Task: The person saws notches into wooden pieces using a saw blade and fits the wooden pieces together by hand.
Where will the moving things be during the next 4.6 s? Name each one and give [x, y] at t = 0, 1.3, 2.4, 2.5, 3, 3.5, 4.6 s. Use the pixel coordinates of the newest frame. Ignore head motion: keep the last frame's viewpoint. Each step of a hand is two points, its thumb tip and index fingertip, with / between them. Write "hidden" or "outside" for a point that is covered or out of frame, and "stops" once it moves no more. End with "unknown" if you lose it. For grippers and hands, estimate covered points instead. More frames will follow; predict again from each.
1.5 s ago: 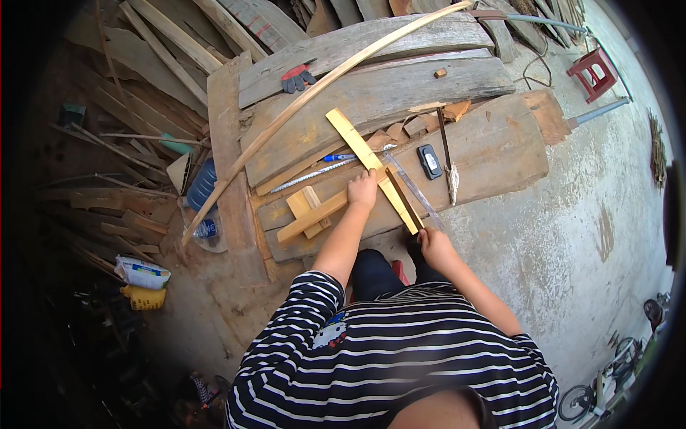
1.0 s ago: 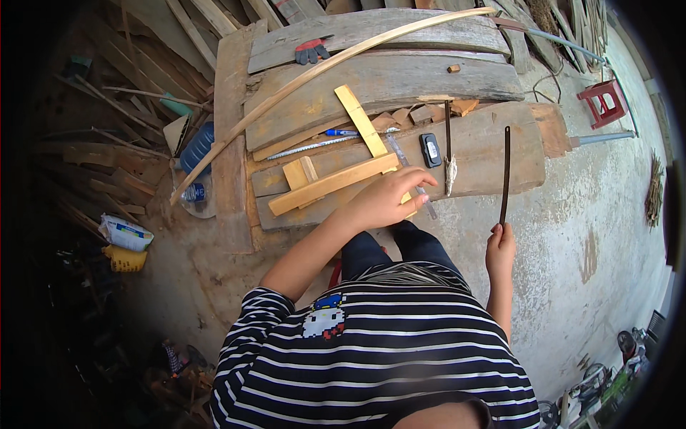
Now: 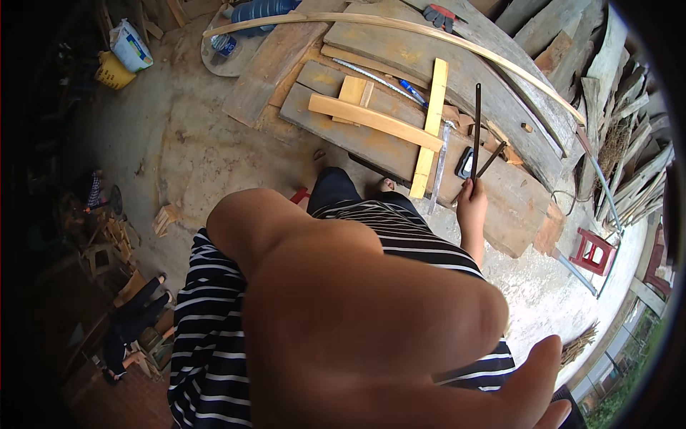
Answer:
thin dark hacksaw blade: [477, 136] [480, 165] outside outside outside outside [430, 136]
left hand: [494, 410]/[533, 422] [387, 300]/[408, 300] [377, 121]/[389, 114] [376, 124]/[389, 115] [375, 124]/[390, 113] [375, 124]/[389, 113] [410, 117]/[398, 110]
right hand: [468, 180]/[466, 186] [449, 199]/[449, 194] [490, 417]/outside [480, 413]/[452, 423] [477, 422]/[448, 428] [468, 413]/[449, 417] [423, 169]/[422, 173]

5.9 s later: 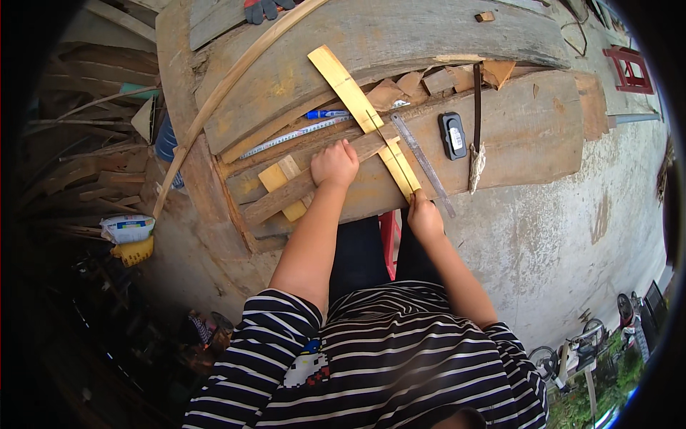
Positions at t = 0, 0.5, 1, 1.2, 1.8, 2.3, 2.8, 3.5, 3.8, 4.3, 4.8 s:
thin dark hacksaw blade: [391, 152] [398, 159] [404, 172] [377, 123] [391, 150] [401, 169] [372, 120] [354, 143] [356, 139] [384, 167] [356, 139]
brown wooden bar: [322, 173] [323, 175] [322, 175] [322, 175] [320, 175] [321, 175] [320, 172] [304, 184] stops
right hand: [411, 196]/[417, 198] [415, 201]/[419, 203] [415, 203]/[419, 206] [402, 177]/[405, 180] [408, 190]/[413, 191] [413, 201]/[419, 203] [395, 167]/[400, 171] [373, 178]/[378, 179] [375, 178]/[381, 180] [404, 208]/[408, 206] [386, 185]/[390, 185]

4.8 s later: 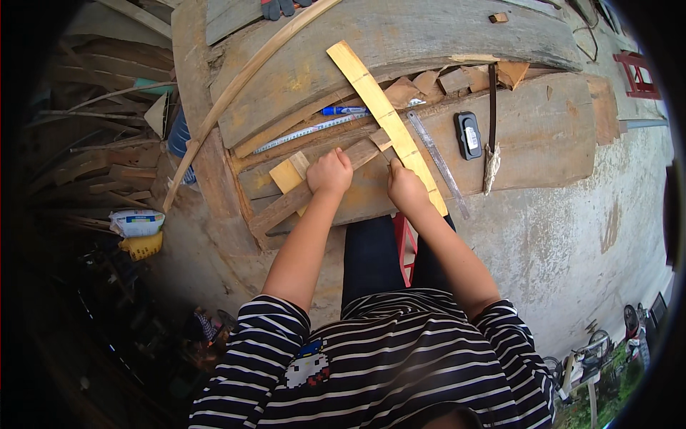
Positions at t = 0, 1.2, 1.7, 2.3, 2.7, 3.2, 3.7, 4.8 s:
thin dark hacksaw blade: [371, 137] [371, 139] [388, 158] [379, 147] [393, 167] [383, 151] [367, 129] [390, 150]
right hand: [400, 184]/[405, 185] [403, 185]/[407, 186] [407, 194]/[410, 193] [400, 187]/[404, 187] [409, 202]/[413, 201] [405, 192]/[408, 191] [395, 178]/[399, 177] [410, 195]/[414, 193]

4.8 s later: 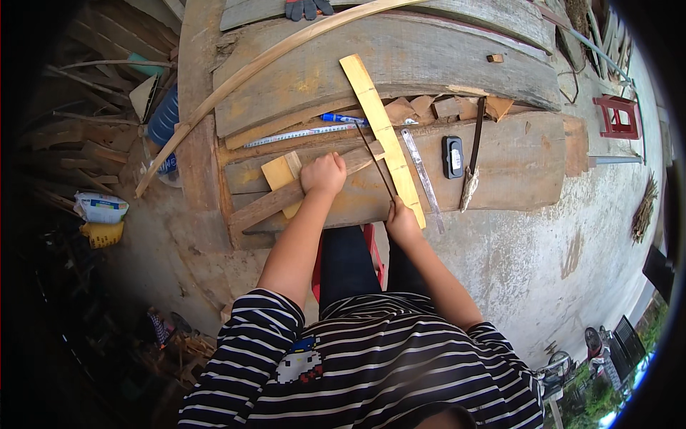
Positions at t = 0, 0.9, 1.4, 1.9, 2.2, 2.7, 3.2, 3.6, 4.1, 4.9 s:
thin dark hacksaw blade: [376, 163] [371, 147] [377, 165] [391, 188] [385, 187] [392, 188] [390, 180] [371, 155] [366, 143] [390, 190]
right hand: [391, 207]/[394, 206] [387, 193]/[390, 194] [391, 208]/[394, 206] [405, 225]/[406, 225] [398, 228]/[401, 227] [406, 223]/[409, 223] [413, 223]/[415, 223] [386, 191]/[388, 193] [382, 189]/[385, 191] [400, 228]/[401, 230]

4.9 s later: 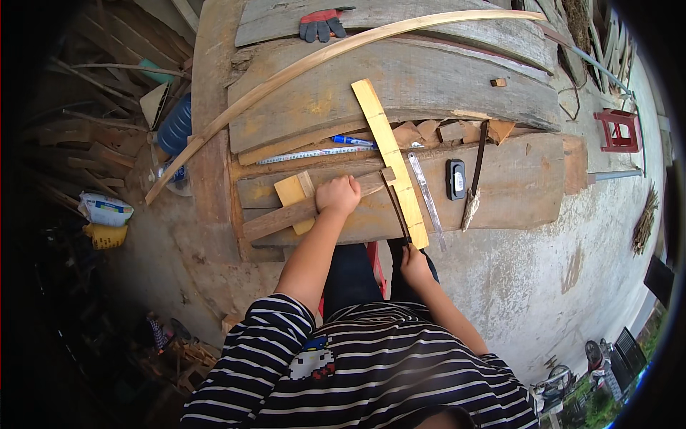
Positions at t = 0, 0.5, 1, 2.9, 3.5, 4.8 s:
thin dark hacksaw blade: [396, 209] [395, 207] [380, 177] [383, 178] [372, 161] [390, 189]
right hand: [404, 246]/[405, 248] [402, 237]/[403, 242] [393, 214]/[396, 220] [394, 215]/[399, 221] [382, 206]/[391, 210] [398, 231]/[406, 233]

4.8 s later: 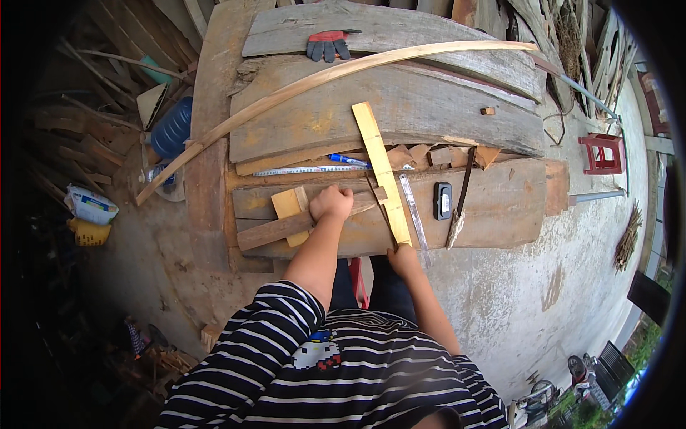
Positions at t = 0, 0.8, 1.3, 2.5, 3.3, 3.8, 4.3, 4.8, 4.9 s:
thin dark hacksaw blade: [379, 208] [373, 206] [372, 207] [376, 196] [376, 193] [374, 191] [371, 190] [370, 186] [376, 197]
right hand: [385, 248]/[393, 250] [385, 248]/[393, 253] [383, 247]/[394, 248] [389, 233]/[395, 236] [386, 229]/[389, 230] [385, 229]/[388, 230] [384, 229]/[387, 231] [382, 226]/[385, 228] [385, 233]/[388, 235]

